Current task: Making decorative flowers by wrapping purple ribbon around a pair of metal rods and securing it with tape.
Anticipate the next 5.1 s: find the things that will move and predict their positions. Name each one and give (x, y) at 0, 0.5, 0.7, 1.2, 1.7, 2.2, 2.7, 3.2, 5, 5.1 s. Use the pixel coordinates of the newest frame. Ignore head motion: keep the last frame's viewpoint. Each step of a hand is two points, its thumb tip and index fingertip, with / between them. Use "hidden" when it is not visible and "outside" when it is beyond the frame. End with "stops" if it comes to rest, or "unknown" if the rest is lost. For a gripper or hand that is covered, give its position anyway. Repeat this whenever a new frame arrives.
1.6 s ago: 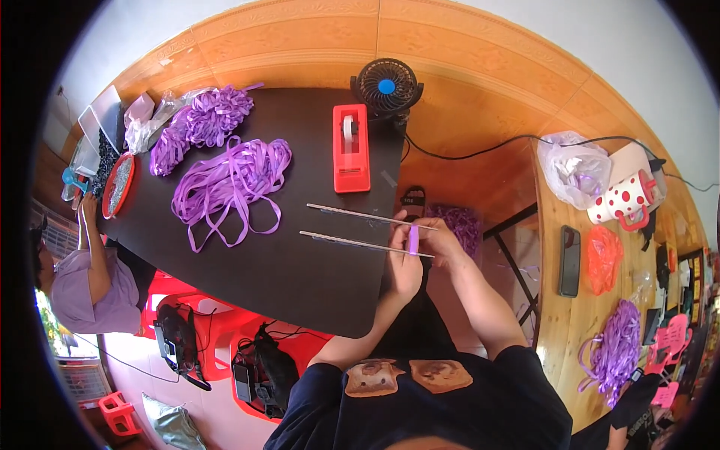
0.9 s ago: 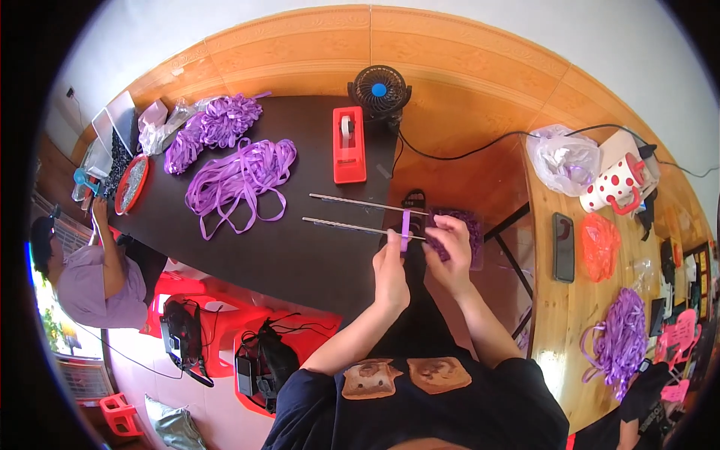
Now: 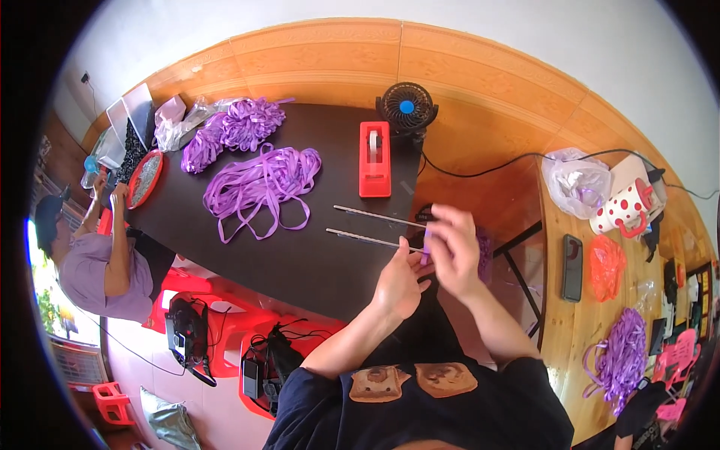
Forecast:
piece of clear tape: hidden hidden (375, 154) (382, 181) (430, 236) (427, 238) hidden hidden hidden hidden
right hand: (429, 237)/(431, 227) (371, 161)/(377, 172) (375, 163)/(375, 168) (385, 192)/(392, 197) (437, 242)/(439, 246) (431, 244)/(432, 244) (425, 244)/(433, 245) (428, 234)/(447, 240) (428, 240)/(433, 212) (427, 240)/(432, 212)

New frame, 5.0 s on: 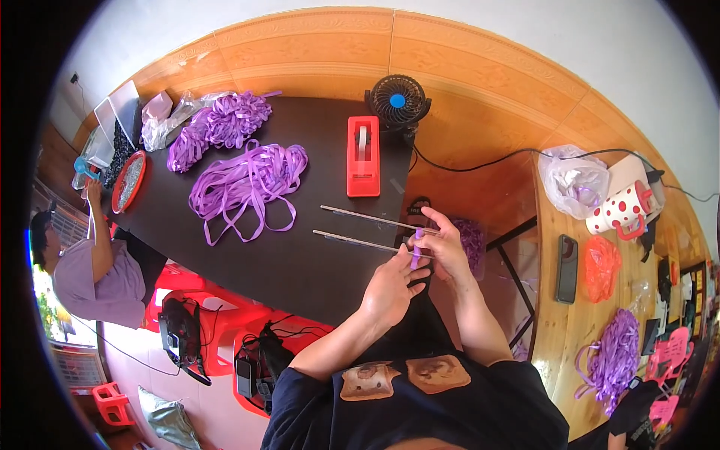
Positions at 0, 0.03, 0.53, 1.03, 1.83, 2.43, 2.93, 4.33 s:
right hand: (418, 240)/(424, 210) (417, 241)/(423, 210) (438, 220)/(407, 206) (445, 240)/(444, 241) (425, 243)/(420, 243) (417, 238)/(406, 227) (424, 226)/(416, 211) (419, 225)/(417, 210)

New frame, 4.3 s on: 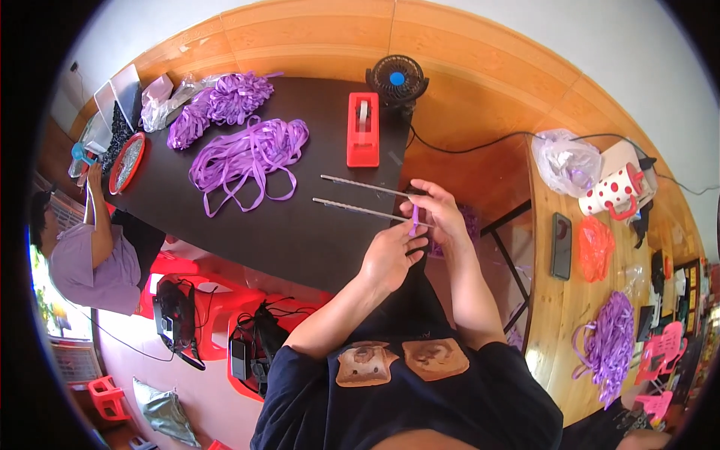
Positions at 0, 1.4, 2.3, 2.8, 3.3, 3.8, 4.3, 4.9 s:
purple ribbon strip: (415, 218) (403, 293) (411, 270) (429, 264) (461, 282) (428, 226) stops
left hand: (406, 222)/(419, 224) (398, 302)/(404, 293) (415, 253)/(421, 256) (423, 284)/(429, 282) (457, 369)/(460, 365) (417, 205)/(427, 174) (441, 237)/(434, 155) (440, 227)/(417, 151)
right hand: (416, 197)/(414, 185) (417, 278)/(402, 268) (418, 266)/(416, 240) (446, 238)/(446, 231) (469, 217)/(467, 211) (440, 263)/(440, 261) (441, 283)/(440, 280) (441, 282)/(441, 279)

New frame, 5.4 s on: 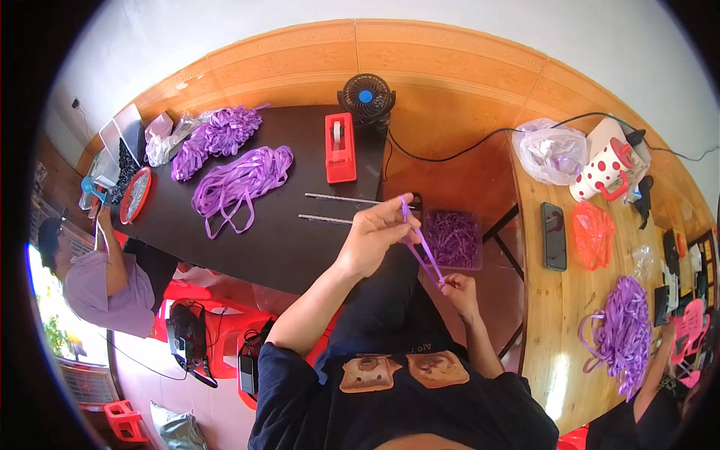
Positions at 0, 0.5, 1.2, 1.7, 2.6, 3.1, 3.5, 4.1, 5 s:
purple ribbon strip: (422, 244) (423, 264) (423, 274) (423, 273) (413, 218) (395, 219) (400, 240) (391, 267) (389, 269)
left hand: (405, 227)/(410, 195) (421, 271)/(436, 264) (415, 278)/(424, 278) (416, 282)/(423, 281) (408, 242)/(413, 236) (393, 237)/(393, 229) (404, 267)/(406, 263) (386, 319)/(391, 316) (382, 335)/(379, 320)
right hand: (441, 286)/(442, 283) (430, 258)/(426, 237) (435, 259)/(437, 260) (434, 278)/(432, 262) (423, 206)/(421, 196) (399, 209)/(398, 201) (398, 222)/(396, 220) (388, 293)/(388, 295) (383, 342)/(382, 343)

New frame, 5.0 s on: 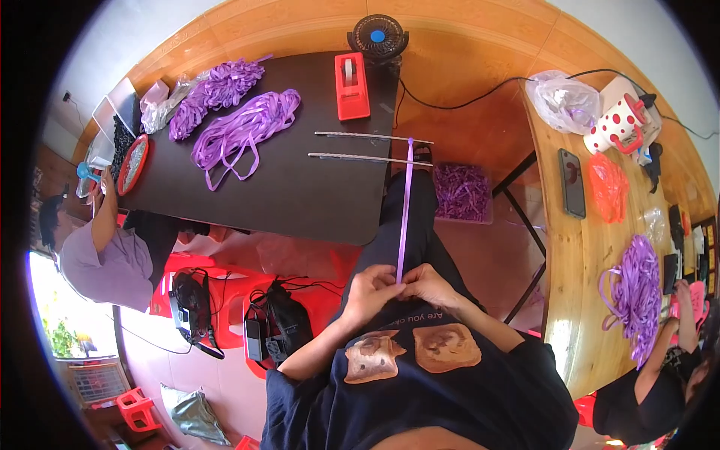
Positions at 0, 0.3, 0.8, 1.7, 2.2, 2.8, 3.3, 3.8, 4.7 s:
purple ribbon strip: (405, 214) (406, 219) (410, 218) (421, 215) (462, 199) (454, 222) (453, 229) (431, 254) (437, 186)
left hand: (399, 285)/(395, 269) (402, 273)/(401, 270) (410, 221)/(414, 216) (417, 166)/(416, 160) (454, 202)/(455, 199) (441, 224)/(444, 217) (443, 230)/(446, 222) (442, 236)/(447, 247) (433, 189)/(438, 186)
right hand: (400, 294)/(398, 294) (400, 297)/(398, 296) (405, 301)/(404, 298) (430, 288)/(427, 285) (475, 224)/(479, 198) (457, 227)/(458, 219) (459, 233)/(459, 226) (462, 245)/(456, 231) (452, 157)/(449, 142)

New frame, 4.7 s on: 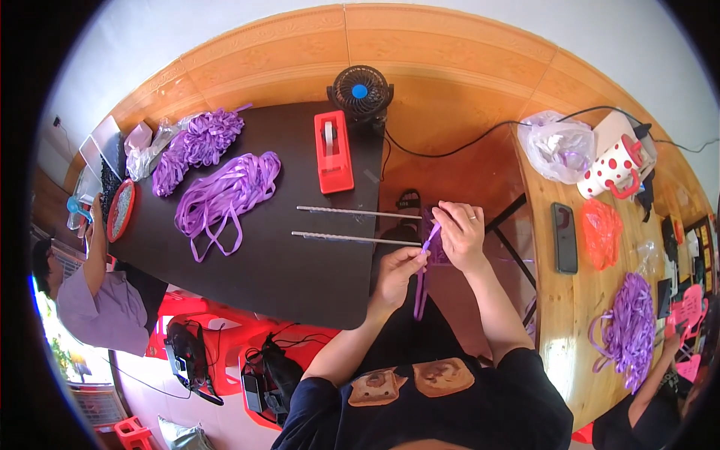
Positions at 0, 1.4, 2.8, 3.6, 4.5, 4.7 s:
purple ribbon strip: (425, 256) (394, 288) (394, 292) (402, 195) (402, 234) (402, 244)
left hand: (421, 258)/(427, 254) (388, 334)/(394, 335) (391, 343)/(391, 341) (403, 257)/(406, 245) (404, 243)/(407, 239) (400, 258)/(406, 257)
right hand: (440, 225)/(438, 212) (391, 331)/(390, 339) (399, 307)/(391, 298) (401, 170)/(396, 179) (408, 256)/(406, 264) (423, 273)/(420, 276)

